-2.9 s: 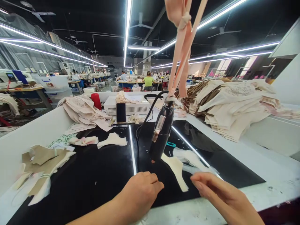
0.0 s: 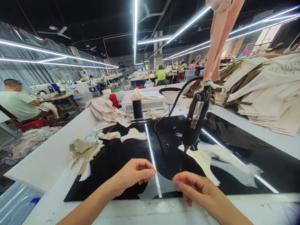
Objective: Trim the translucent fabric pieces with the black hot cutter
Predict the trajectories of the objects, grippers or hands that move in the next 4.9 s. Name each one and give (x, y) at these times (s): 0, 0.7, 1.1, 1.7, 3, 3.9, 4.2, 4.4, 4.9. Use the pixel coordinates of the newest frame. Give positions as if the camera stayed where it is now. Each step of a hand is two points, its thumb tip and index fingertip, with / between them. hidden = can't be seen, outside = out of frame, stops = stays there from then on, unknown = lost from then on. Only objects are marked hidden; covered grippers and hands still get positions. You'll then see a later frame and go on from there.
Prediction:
translucent fabric piece: (157, 187) (148, 182) (144, 177) (145, 169) stops
translucent fabric piece: hidden hidden hidden hidden (260, 159) (190, 187) (183, 185) (178, 189) (174, 190)
left hand: (158, 173)/(153, 175) (145, 169)/(141, 170) (143, 165)/(142, 166) (139, 153)/(139, 152) (139, 154)/(139, 152) (182, 193)/(183, 181) (178, 197)/(176, 197) (172, 200)/(172, 201) (170, 202)/(169, 201)
right hand: (175, 180)/(173, 185) (162, 185)/(165, 190) (164, 180)/(161, 186) (208, 177)/(201, 178) (261, 150)/(258, 153) (192, 180)/(190, 188) (184, 180)/(184, 189) (178, 180)/(178, 190) (178, 181)/(179, 191)

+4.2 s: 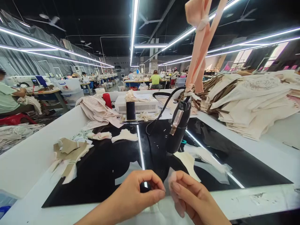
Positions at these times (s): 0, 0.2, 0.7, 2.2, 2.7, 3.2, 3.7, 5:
translucent fabric piece: (169, 184) (164, 188) (161, 189) (145, 199) (140, 198) (140, 180) (138, 172) (138, 175)
left hand: (164, 195)/(162, 196) (158, 199)/(158, 200) (156, 201)/(156, 200) (135, 171)/(131, 180) (137, 198)/(129, 201) (142, 174)/(140, 173) (136, 170)/(135, 175) (132, 176)/(131, 181)

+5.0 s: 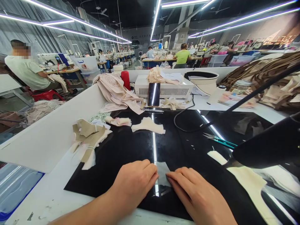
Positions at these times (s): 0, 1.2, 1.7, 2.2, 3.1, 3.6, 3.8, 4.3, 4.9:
black hot cutter: (272, 145) (272, 145) (272, 145) (285, 137) (239, 132) (229, 131) (231, 132) (226, 131) (246, 130)
translucent fabric piece: (162, 174) (165, 170) (169, 177) (175, 186) (176, 188) (175, 188) (176, 187) (175, 188) (177, 188)
translucent fabric piece: (162, 174) (165, 170) (169, 177) (175, 186) (176, 188) (175, 187) (176, 187) (175, 187) (177, 188)
left hand: (154, 172)/(152, 178) (172, 190)/(169, 178) (173, 192)/(169, 183) (178, 201)/(174, 187) (180, 201)/(173, 189) (178, 201)/(173, 186) (179, 202)/(173, 186) (178, 201)/(173, 186) (180, 205)/(175, 188)

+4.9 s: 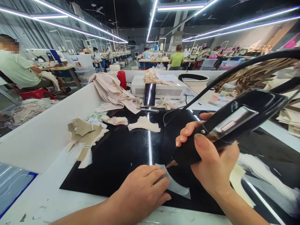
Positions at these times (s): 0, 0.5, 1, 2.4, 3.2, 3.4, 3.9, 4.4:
black hot cutter: (227, 125) outside (296, 160) (204, 139) (186, 141) stops
translucent fabric piece: (171, 182) (169, 181) (170, 182) (158, 180) (156, 182) stops
translucent fabric piece: (171, 182) (169, 181) (170, 182) (158, 180) (156, 182) stops
left hand: (174, 196)/(169, 182) (169, 195)/(168, 182) (169, 194)/(168, 183) (135, 173)/(141, 167) (141, 186)/(141, 183) (139, 186)/(140, 180) (137, 191)/(140, 186) (139, 192)/(141, 184)
right hand: (192, 132)/(202, 118) (255, 169)/(252, 142) (235, 163)/(243, 143) (161, 150)/(184, 141) (153, 153)/(170, 135) (151, 153)/(169, 136) (150, 152)/(168, 134) (150, 151)/(169, 131)

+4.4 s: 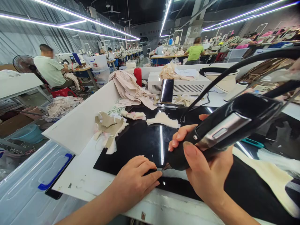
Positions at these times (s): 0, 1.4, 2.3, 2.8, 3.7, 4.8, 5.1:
black hot cutter: (223, 129) (223, 126) (215, 128) (213, 132) (261, 128) (259, 131) (259, 135)
translucent fabric piece: (176, 174) (175, 172) (174, 171) (171, 172) (183, 174) (181, 173) (178, 175)
translucent fabric piece: (176, 174) (175, 172) (174, 171) (171, 172) (183, 174) (181, 173) (178, 175)
left hand: (161, 180)/(162, 174) (156, 169)/(156, 169) (153, 167)/(158, 166) (149, 164)/(157, 165) (169, 189)/(181, 166) (176, 195)/(182, 165) (177, 195)/(183, 163)
right hand: (182, 139)/(201, 122) (182, 137)/(200, 122) (179, 137)/(197, 125) (175, 142)/(190, 133) (211, 134)/(232, 114) (210, 142)/(227, 117) (209, 146)/(222, 121)

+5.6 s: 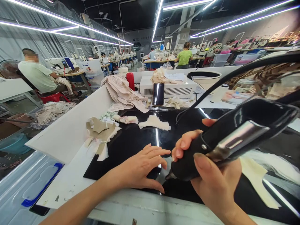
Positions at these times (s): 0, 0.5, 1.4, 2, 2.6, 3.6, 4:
black hot cutter: (234, 137) (259, 130) (235, 131) (240, 140) (249, 142) (266, 140) (267, 139)
translucent fabric piece: (166, 169) (165, 160) (166, 166) (165, 170) (171, 162) (181, 173) (180, 171)
translucent fabric piece: (166, 169) (165, 160) (166, 166) (165, 170) (171, 162) (181, 173) (180, 171)
left hand: (166, 194)/(169, 172) (153, 151)/(158, 149) (174, 203)/(179, 165) (172, 200)/(177, 168) (168, 176)/(171, 163) (175, 190)/(180, 178) (172, 184)/(179, 172)
right hand: (194, 151)/(205, 122) (213, 135)/(233, 114) (199, 139)/(214, 117) (202, 151)/(212, 125) (209, 148)/(223, 125) (216, 148)/(234, 124) (213, 145)/(235, 122)

